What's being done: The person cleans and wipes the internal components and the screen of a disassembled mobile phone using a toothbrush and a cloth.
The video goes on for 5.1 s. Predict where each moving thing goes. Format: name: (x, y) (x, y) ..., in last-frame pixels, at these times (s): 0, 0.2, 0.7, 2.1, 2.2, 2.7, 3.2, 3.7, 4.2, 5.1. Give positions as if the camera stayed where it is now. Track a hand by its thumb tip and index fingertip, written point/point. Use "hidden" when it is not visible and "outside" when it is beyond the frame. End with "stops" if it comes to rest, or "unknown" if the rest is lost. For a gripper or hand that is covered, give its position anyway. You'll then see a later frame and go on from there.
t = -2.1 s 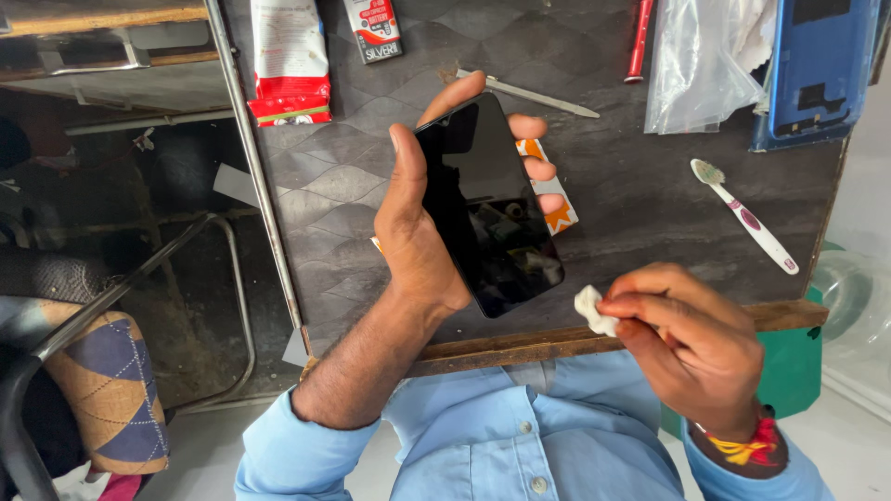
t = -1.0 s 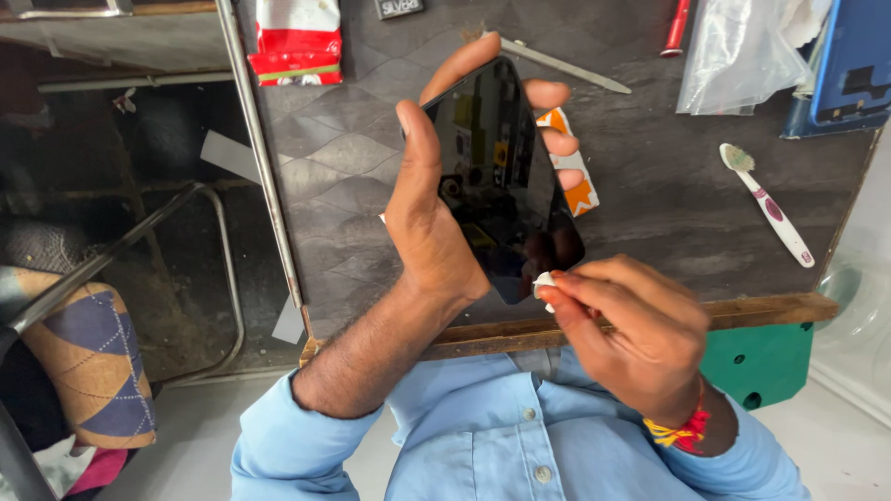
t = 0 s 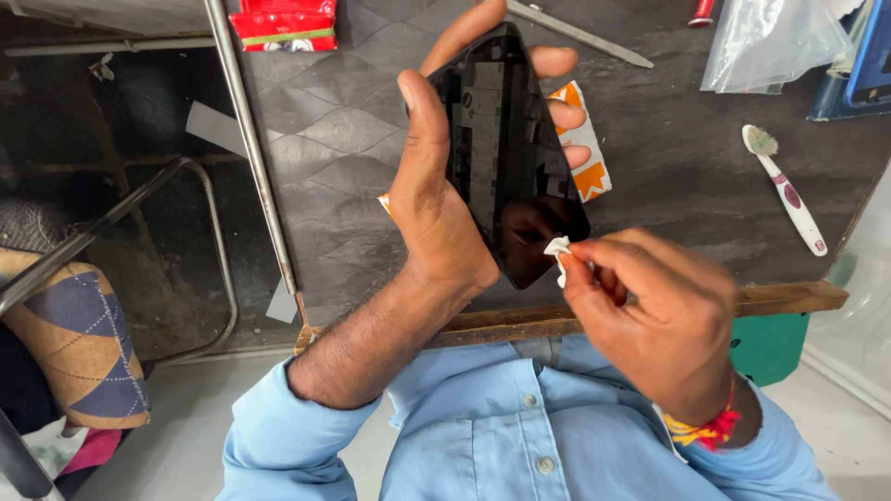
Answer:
black smartphone with open back: (508, 154) (501, 153) (501, 155) (518, 165) (522, 168) (519, 172) (523, 179) (539, 200) (539, 197) (531, 223)
small white wiping cloth: (558, 256) (554, 256) (557, 253) (578, 257) (527, 279) (567, 189) (533, 259) (532, 233) (549, 183) (557, 96)
left hand: (393, 89)/(486, 40) (388, 91)/(481, 43) (387, 89)/(481, 40) (377, 95)/(521, 46) (381, 95)/(525, 41) (388, 90)/(535, 48) (400, 87)/(555, 52) (423, 100)/(589, 48) (424, 86)/(589, 37) (432, 103)/(584, 47)
right hand: (562, 259)/(575, 246) (559, 262)/(573, 254) (559, 259)/(572, 249) (592, 270)/(602, 250) (545, 279)/(551, 268) (574, 217)/(573, 204) (506, 384)/(521, 261) (496, 384)/(508, 250) (505, 335)/(535, 200) (512, 280)/(560, 131)

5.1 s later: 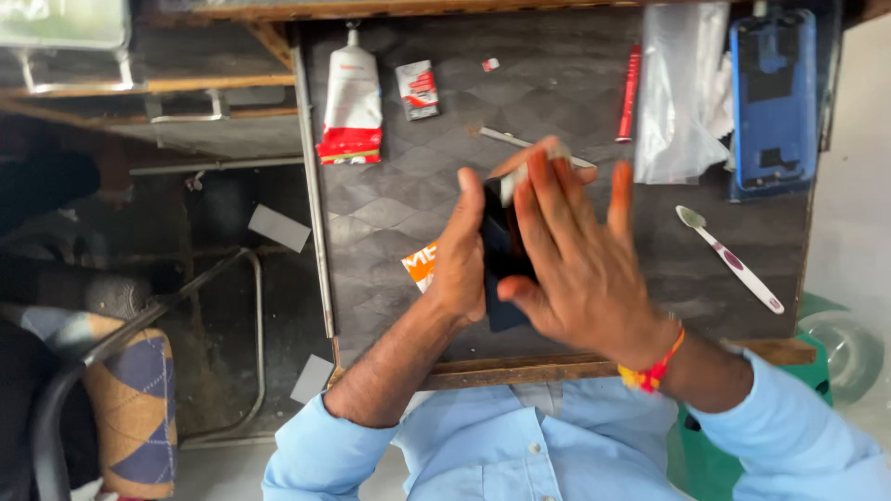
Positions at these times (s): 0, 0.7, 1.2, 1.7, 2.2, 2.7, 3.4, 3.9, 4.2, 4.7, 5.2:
black smartphone with open back: (518, 250) (500, 230) (501, 222) (498, 211) (495, 205) (524, 227) (527, 247) (525, 249) (517, 243) (512, 241) (503, 235)
small white wiping cloth: (529, 167) (615, 273) (620, 275) (546, 276) (497, 299) (540, 179) (541, 181) (521, 184) (538, 321) (651, 237) (664, 240)
left hand: (452, 168)/(545, 142) (410, 160)/(496, 125) (413, 154)/(497, 123) (405, 152)/(488, 124) (402, 155)/(484, 123) (450, 150)/(537, 135) (475, 168)/(566, 165) (451, 167)/(566, 168) (448, 160)/(540, 151) (430, 154)/(528, 133) (414, 159)/(508, 130)
right hand: (506, 292)/(533, 190) (628, 281)/(628, 249) (635, 276)/(624, 273) (559, 283)/(552, 269) (506, 307)/(504, 296) (557, 200)/(543, 182) (535, 209)/(530, 198) (514, 225)/(508, 211) (550, 341)/(533, 325) (658, 248)/(659, 226) (520, 311)/(515, 293)

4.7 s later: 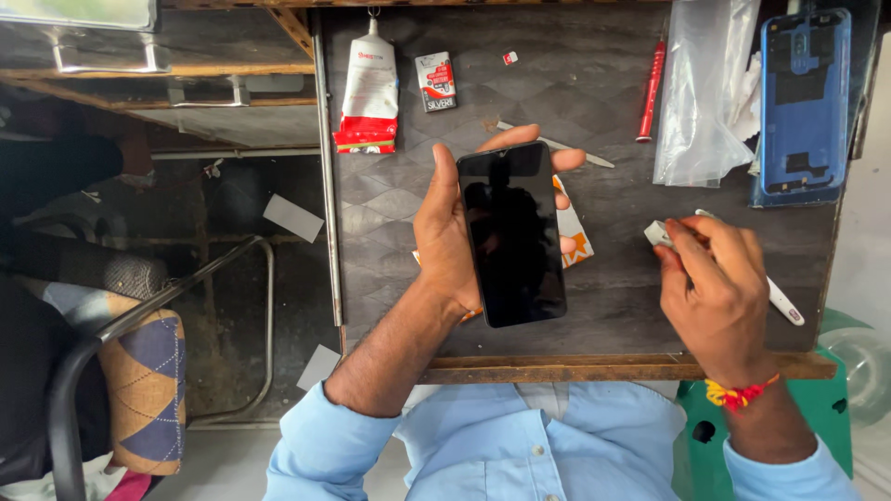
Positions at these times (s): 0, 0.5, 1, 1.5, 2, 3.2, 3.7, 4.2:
black smartphone with open back: (512, 234) (504, 228) (598, 188) (564, 222) (513, 252) (557, 257) (560, 251) (560, 251)
flat orange and white Mercury box: (505, 252) (505, 252) (505, 252) (505, 252) (505, 252) (552, 254) (562, 243) (562, 243)
left hand: (432, 145)/(532, 125) (416, 150)/(512, 123) (473, 162)/(514, 151) (501, 217)/(486, 177) (482, 314)/(442, 242) (499, 225)/(551, 180) (447, 136)/(463, 114) (340, 73)/(367, 141)
right hand: (666, 246)/(667, 223) (522, 306)/(516, 287) (667, 231)/(665, 195) (632, 225)/(617, 195) (558, 237)/(562, 189) (581, 308)/(613, 267) (688, 272)/(711, 251) (815, 228)/(825, 227)

